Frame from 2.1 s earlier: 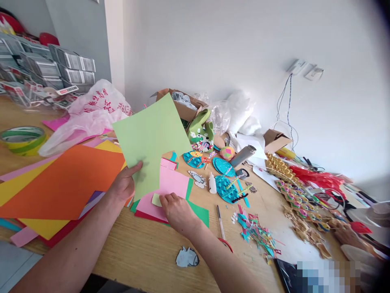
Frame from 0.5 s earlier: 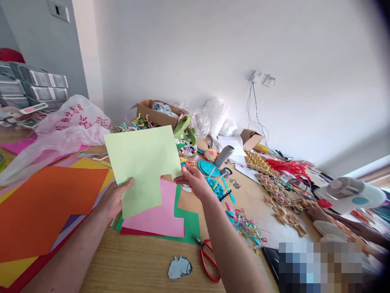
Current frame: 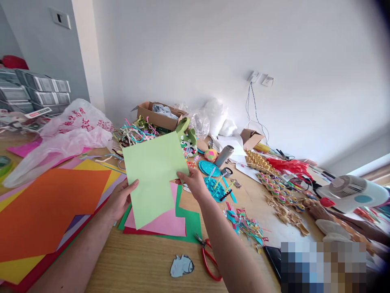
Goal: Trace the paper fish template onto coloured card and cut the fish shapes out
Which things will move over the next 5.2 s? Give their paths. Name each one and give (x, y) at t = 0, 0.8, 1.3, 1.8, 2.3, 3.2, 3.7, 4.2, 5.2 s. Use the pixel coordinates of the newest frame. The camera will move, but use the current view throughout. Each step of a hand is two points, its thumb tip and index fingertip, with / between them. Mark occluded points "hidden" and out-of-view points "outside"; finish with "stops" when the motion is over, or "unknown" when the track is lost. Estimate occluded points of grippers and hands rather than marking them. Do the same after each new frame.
large light green card sheet: (154, 175) (161, 209) (162, 205) (167, 203) (161, 209) (158, 206) (158, 208) (159, 209) (161, 209)
left hand: (142, 182)/(144, 177) (143, 193)/(144, 184) (144, 189)/(142, 191) (147, 192)/(143, 197) (139, 197)/(132, 205) (137, 197)/(131, 205) (136, 197)/(131, 205) (142, 194)/(141, 197) (145, 202)/(144, 204)
right hand: (176, 173)/(178, 174) (177, 193)/(178, 191) (178, 183)/(179, 185) (181, 181)/(185, 183) (172, 189)/(174, 188) (171, 189)/(174, 181) (159, 204)/(161, 191) (172, 184)/(165, 180) (216, 257)/(209, 242)

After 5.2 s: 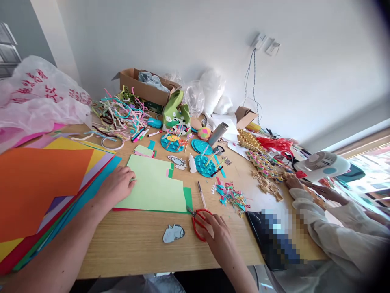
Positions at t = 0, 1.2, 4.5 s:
red-handled scissors: (200, 221) (209, 233) (220, 229)
orange card sheet: (30, 187) (30, 187) (85, 217)
left hand: (135, 180)/(135, 182) (134, 180)/(134, 181) (39, 152)/(15, 162)
right hand: (205, 223)/(200, 212) (209, 228)/(213, 222) (150, 292)/(180, 215)

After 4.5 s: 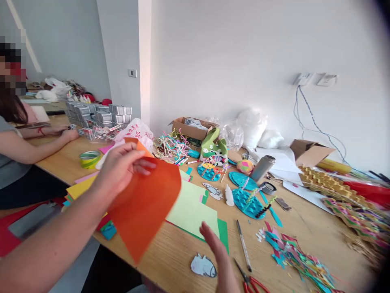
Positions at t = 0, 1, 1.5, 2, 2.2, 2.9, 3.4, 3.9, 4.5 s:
orange card sheet: (145, 199) (192, 200) (177, 236) (183, 208) (182, 205) (181, 209) stops
left hand: (146, 152)/(137, 156) (170, 197)/(171, 190) (165, 199)/(166, 194) (168, 191)/(164, 193) (170, 192)/(166, 195) (167, 195)/(159, 199) (167, 195)/(161, 198) (167, 194)/(162, 198) (165, 194)/(165, 187)
right hand: (175, 275)/(206, 220) (230, 229)/(226, 220) (231, 229)/(230, 222) (218, 212)/(217, 211) (214, 214)/(215, 217) (212, 221)/(215, 226) (213, 221)/(215, 227) (213, 220)/(216, 227) (217, 221)/(217, 222)

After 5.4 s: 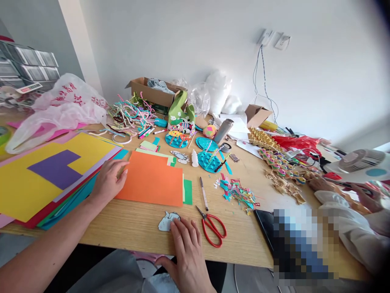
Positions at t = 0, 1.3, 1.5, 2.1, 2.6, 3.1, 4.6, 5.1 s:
small paper fish template: (169, 218) (165, 227) (162, 237) (177, 203) (188, 179) hidden (170, 168) (173, 169)
larger paper fish template: (169, 222) (166, 232) (165, 239) (169, 235) stops
left hand: (126, 169)/(130, 164) (117, 164)/(118, 159) (117, 164)/(119, 160) (119, 165)/(121, 161) (133, 168)/(136, 166) (158, 173)/(165, 173) (157, 177)/(165, 175) (157, 177)/(167, 171)
right hand: (156, 261)/(170, 223) (161, 255)/(163, 240) (163, 255)/(162, 247) (174, 245)/(168, 238) (192, 178)/(189, 182) (177, 170)/(175, 173) (175, 171)/(172, 174) (179, 169)/(177, 174)

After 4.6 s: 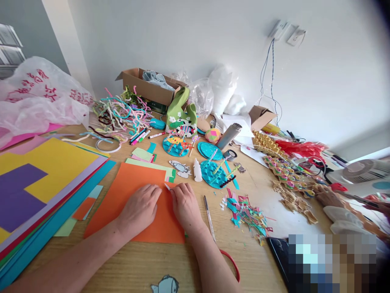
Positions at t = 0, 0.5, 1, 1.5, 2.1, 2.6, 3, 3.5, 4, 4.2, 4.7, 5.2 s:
small paper fish template: (168, 186) (171, 188) (170, 190) (169, 190) (172, 188) stops
left hand: (150, 201)/(161, 197) (151, 200)/(164, 191) (154, 202)/(169, 190) (157, 202)/(169, 193) (160, 202)/(172, 191) (169, 199)/(174, 192) (166, 201)/(175, 191) (170, 201)/(177, 192) stops
right hand: (174, 191)/(170, 194) (179, 187)/(176, 194) (176, 188)/(174, 195) (172, 195)/(174, 194) (184, 187)/(179, 186) (193, 191)/(181, 186) (188, 197)/(174, 191) (188, 196)/(175, 192) (192, 194)/(180, 188) (194, 193)/(182, 188) (190, 197)/(176, 190) (190, 196)/(178, 190)

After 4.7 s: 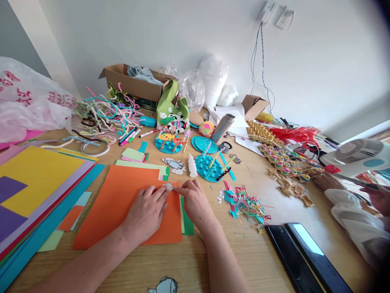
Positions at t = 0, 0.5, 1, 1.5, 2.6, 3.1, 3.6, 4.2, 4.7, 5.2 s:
right hand: (186, 194)/(171, 188) (185, 193)/(172, 188) (184, 192)/(172, 186) (183, 191)/(171, 181) (183, 191)/(173, 184) (184, 193)/(170, 186) (183, 191)/(170, 185) (196, 184)/(186, 173) (196, 183)/(185, 174) (194, 183)/(184, 175)

